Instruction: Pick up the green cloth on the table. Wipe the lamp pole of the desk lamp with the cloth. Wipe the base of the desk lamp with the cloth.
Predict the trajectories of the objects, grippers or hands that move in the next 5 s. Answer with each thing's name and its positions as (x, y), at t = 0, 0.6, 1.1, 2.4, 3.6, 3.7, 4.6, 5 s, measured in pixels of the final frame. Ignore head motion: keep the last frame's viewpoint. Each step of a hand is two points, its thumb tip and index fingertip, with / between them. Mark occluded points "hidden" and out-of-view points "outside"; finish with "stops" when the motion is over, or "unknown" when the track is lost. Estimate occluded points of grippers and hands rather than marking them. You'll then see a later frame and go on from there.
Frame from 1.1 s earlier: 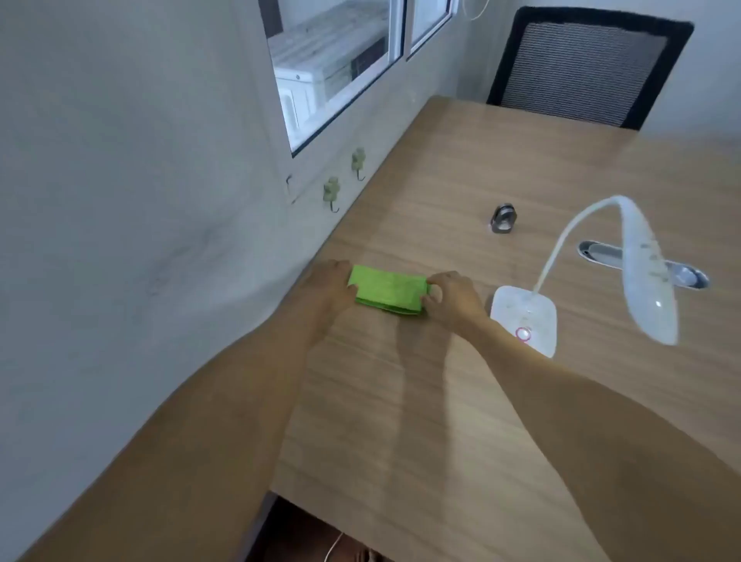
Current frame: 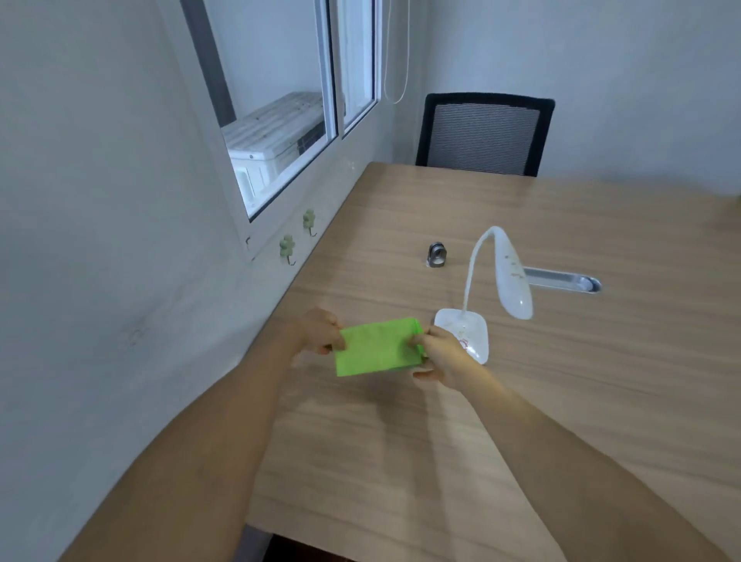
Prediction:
green cloth: (377, 346) (451, 366) (553, 337) (550, 307) (513, 262) (506, 274) (531, 307) (524, 379)
left hand: (341, 346)/(342, 343) (422, 374)/(426, 370) (451, 266)/(435, 271) (507, 230)/(506, 228) (501, 234)/(505, 229) (506, 232)/(506, 230) (510, 232)/(505, 229) (498, 220)/(495, 225)
right hand: (407, 342)/(408, 337) (452, 355)/(446, 350) (552, 332)/(549, 321) (625, 329)/(561, 292) (575, 277)/(521, 258) (568, 287)/(515, 273) (581, 332)/(542, 298) (564, 386)/(536, 366)

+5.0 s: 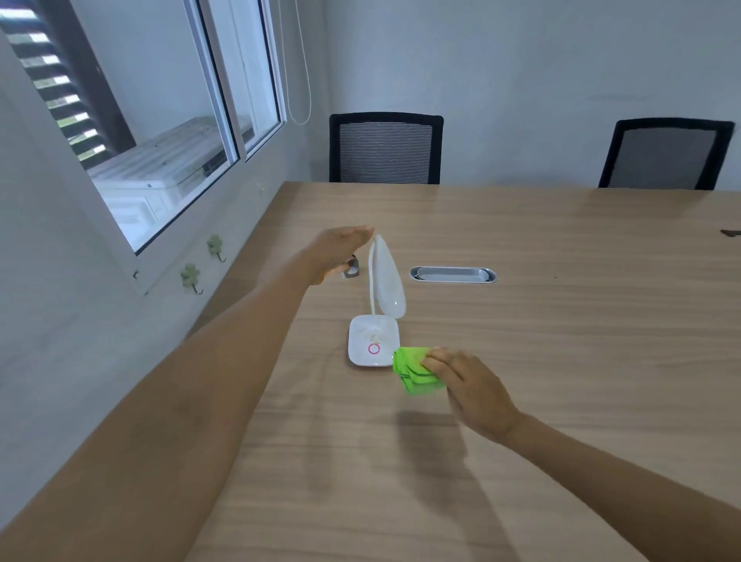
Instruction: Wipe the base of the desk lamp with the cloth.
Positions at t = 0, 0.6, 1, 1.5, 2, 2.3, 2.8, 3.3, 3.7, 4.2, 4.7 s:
green cloth: (416, 370) (374, 335) (376, 380) (359, 340) (378, 337) (375, 358) (387, 329) (345, 340) (351, 347) (364, 343) (290, 339)
left hand: (374, 229)/(376, 233) (339, 378)/(346, 348) (342, 376)/(348, 352) (341, 378)/(350, 349) (341, 381)/(346, 357) (337, 384)/(345, 363) (307, 375)/(296, 350) (302, 377)/(293, 353) (301, 377)/(293, 355) (302, 376)/(292, 353) (261, 388)/(255, 365)
right hand: (448, 369)/(425, 356) (380, 346)/(378, 329) (402, 383)/(382, 376) (366, 344)/(359, 331) (395, 350)/(380, 338) (392, 375)/(375, 363) (406, 340)/(392, 321) (361, 352)/(355, 348) (357, 362)/(358, 370) (388, 367)/(378, 360) (313, 341)/(308, 339)

